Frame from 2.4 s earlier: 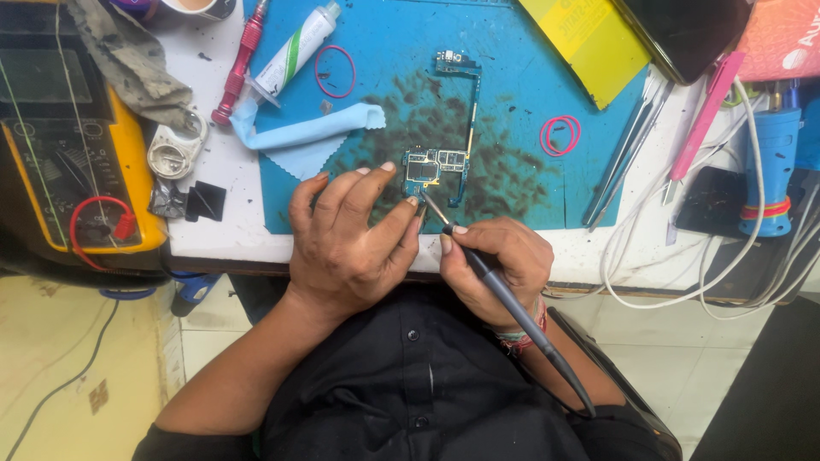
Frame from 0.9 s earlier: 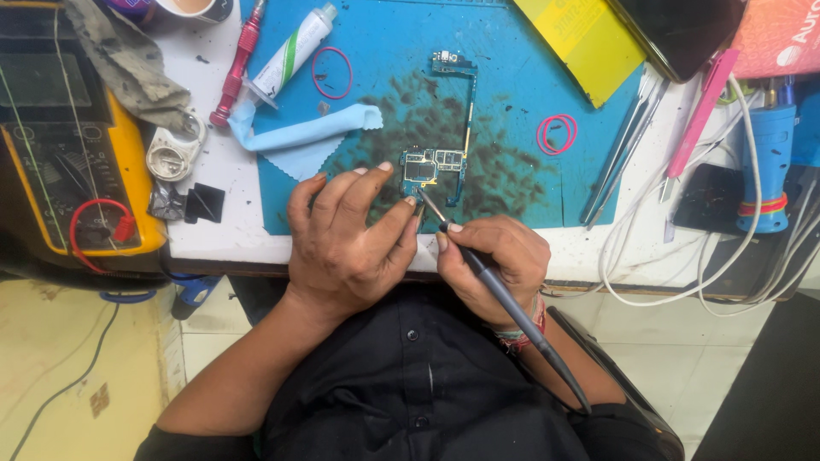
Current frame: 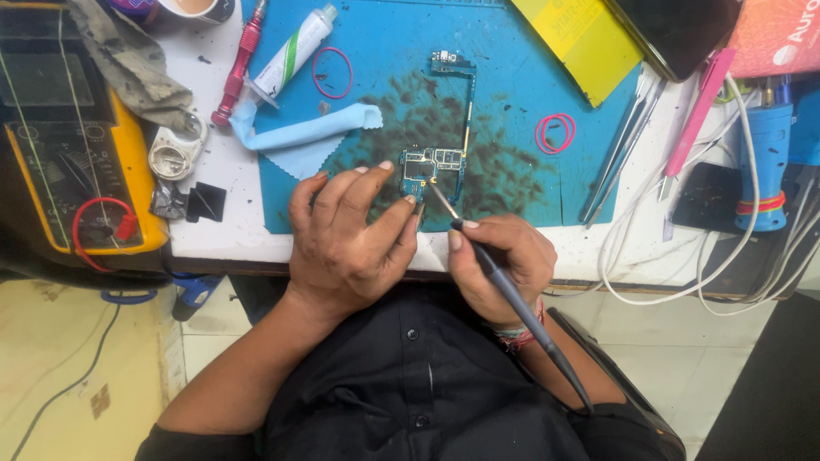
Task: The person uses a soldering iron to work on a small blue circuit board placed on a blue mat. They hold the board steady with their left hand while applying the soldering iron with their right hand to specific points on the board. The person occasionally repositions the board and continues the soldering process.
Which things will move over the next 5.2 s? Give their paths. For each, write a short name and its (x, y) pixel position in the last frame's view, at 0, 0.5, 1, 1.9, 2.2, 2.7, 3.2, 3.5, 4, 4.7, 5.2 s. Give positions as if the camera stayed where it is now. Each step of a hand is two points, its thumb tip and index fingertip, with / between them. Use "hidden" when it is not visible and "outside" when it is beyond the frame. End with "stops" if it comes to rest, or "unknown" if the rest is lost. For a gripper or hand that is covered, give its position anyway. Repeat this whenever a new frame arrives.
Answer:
grey soldering iron: (504, 283) (551, 294) (583, 297) (542, 277) (513, 275) (508, 275) stops
small blue circuit board: (433, 161) (448, 204) (456, 208) (435, 168) (421, 201) stops
left hand: (413, 218)/(408, 199) (443, 246)/(436, 191) (429, 192)/(446, 161) (422, 201)/(424, 168) (415, 223)/(413, 189) (410, 218)/(413, 186) (414, 222)/(415, 188) (410, 220)/(413, 185) (411, 218)/(411, 183) stops
right hand: (455, 230)/(473, 222) (534, 243)/(554, 223) (585, 259)/(597, 231) (501, 217)/(519, 201) (463, 228)/(482, 215) (457, 226)/(473, 221) stops

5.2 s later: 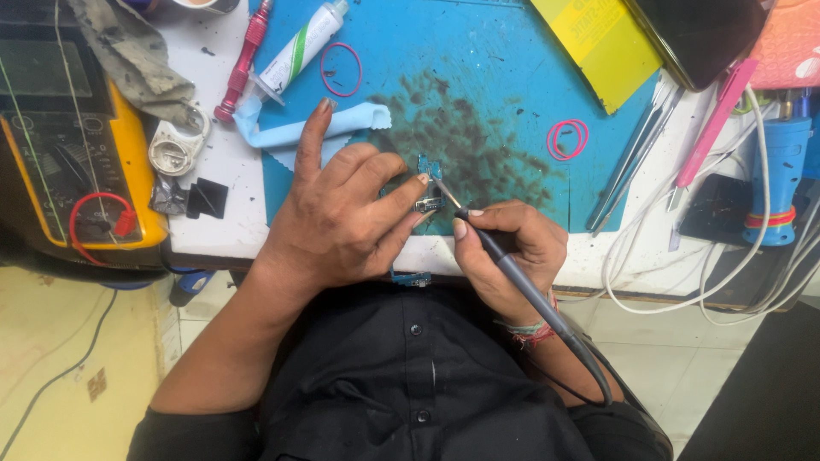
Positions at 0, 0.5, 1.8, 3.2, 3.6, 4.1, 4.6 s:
grey soldering iron: (511, 268) (510, 269) (512, 270) (635, 249) (668, 81) (805, 43) (779, 25)
right hand: (460, 222)/(476, 215) (458, 222)/(472, 218) (459, 221)/(474, 215) (584, 171)/(625, 138) (619, 63)/outside (718, 35)/(697, 51) (696, 43)/(680, 52)

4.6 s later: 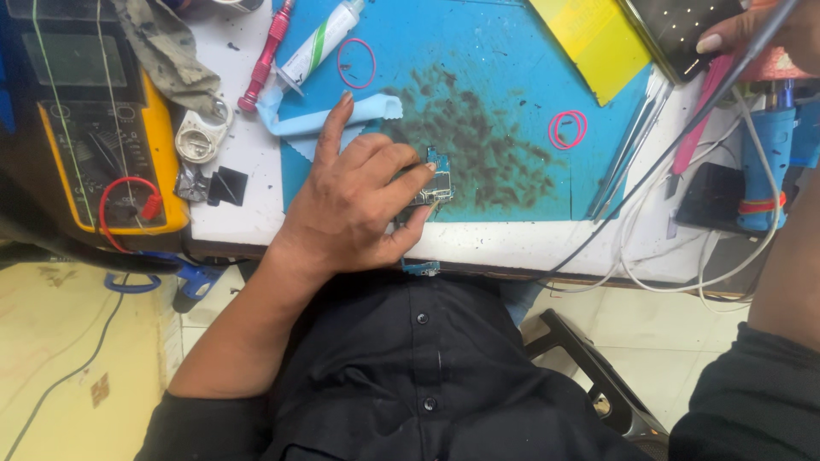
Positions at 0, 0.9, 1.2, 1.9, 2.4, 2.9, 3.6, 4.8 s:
grey soldering iron: (771, 28) (566, 242) (531, 250) (518, 254) (516, 254) (518, 255) (524, 258) (516, 260)
right hand: (692, 45)/(677, 55) (515, 194)/(525, 181) (478, 201)/(495, 193) (464, 208)/(481, 202) (463, 208)/(480, 203) (465, 208)/(482, 205) (473, 211)/(492, 203) (466, 217)/(484, 210)

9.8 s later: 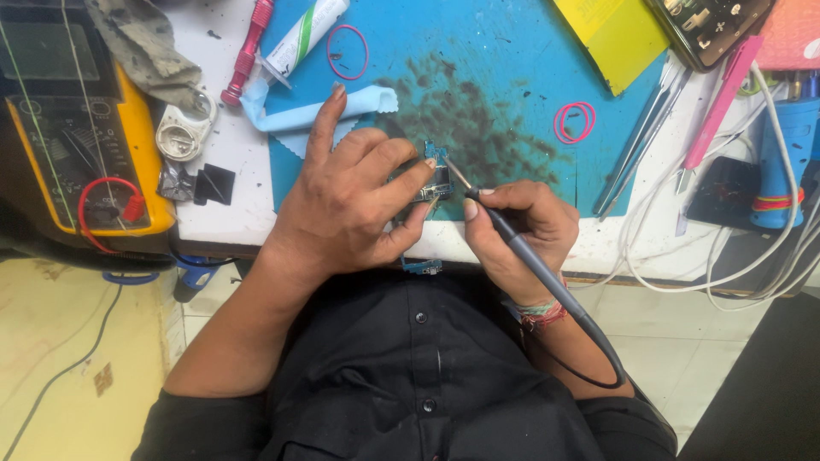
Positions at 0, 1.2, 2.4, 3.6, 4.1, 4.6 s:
grey soldering iron: (524, 251) (524, 254) (544, 248) (709, 129) (696, 129) (675, 85)
small blue circuit board: (436, 183) (435, 183) (421, 175) (425, 158) (428, 153) (447, 153)
black smartphone: (710, 26) (710, 26) (710, 26) (710, 26) (680, 41) (682, 28)
left hand: (425, 207)/(427, 165) (426, 204)/(428, 162) (429, 193)/(421, 137) (437, 188)/(413, 109) (418, 211)/(415, 123) (452, 212)/(435, 127)
right hand: (470, 203)/(489, 197) (470, 205)/(486, 200) (503, 192)/(509, 175) (688, 101)/(735, 63) (673, 92)/(725, 46) (632, 62)/outside

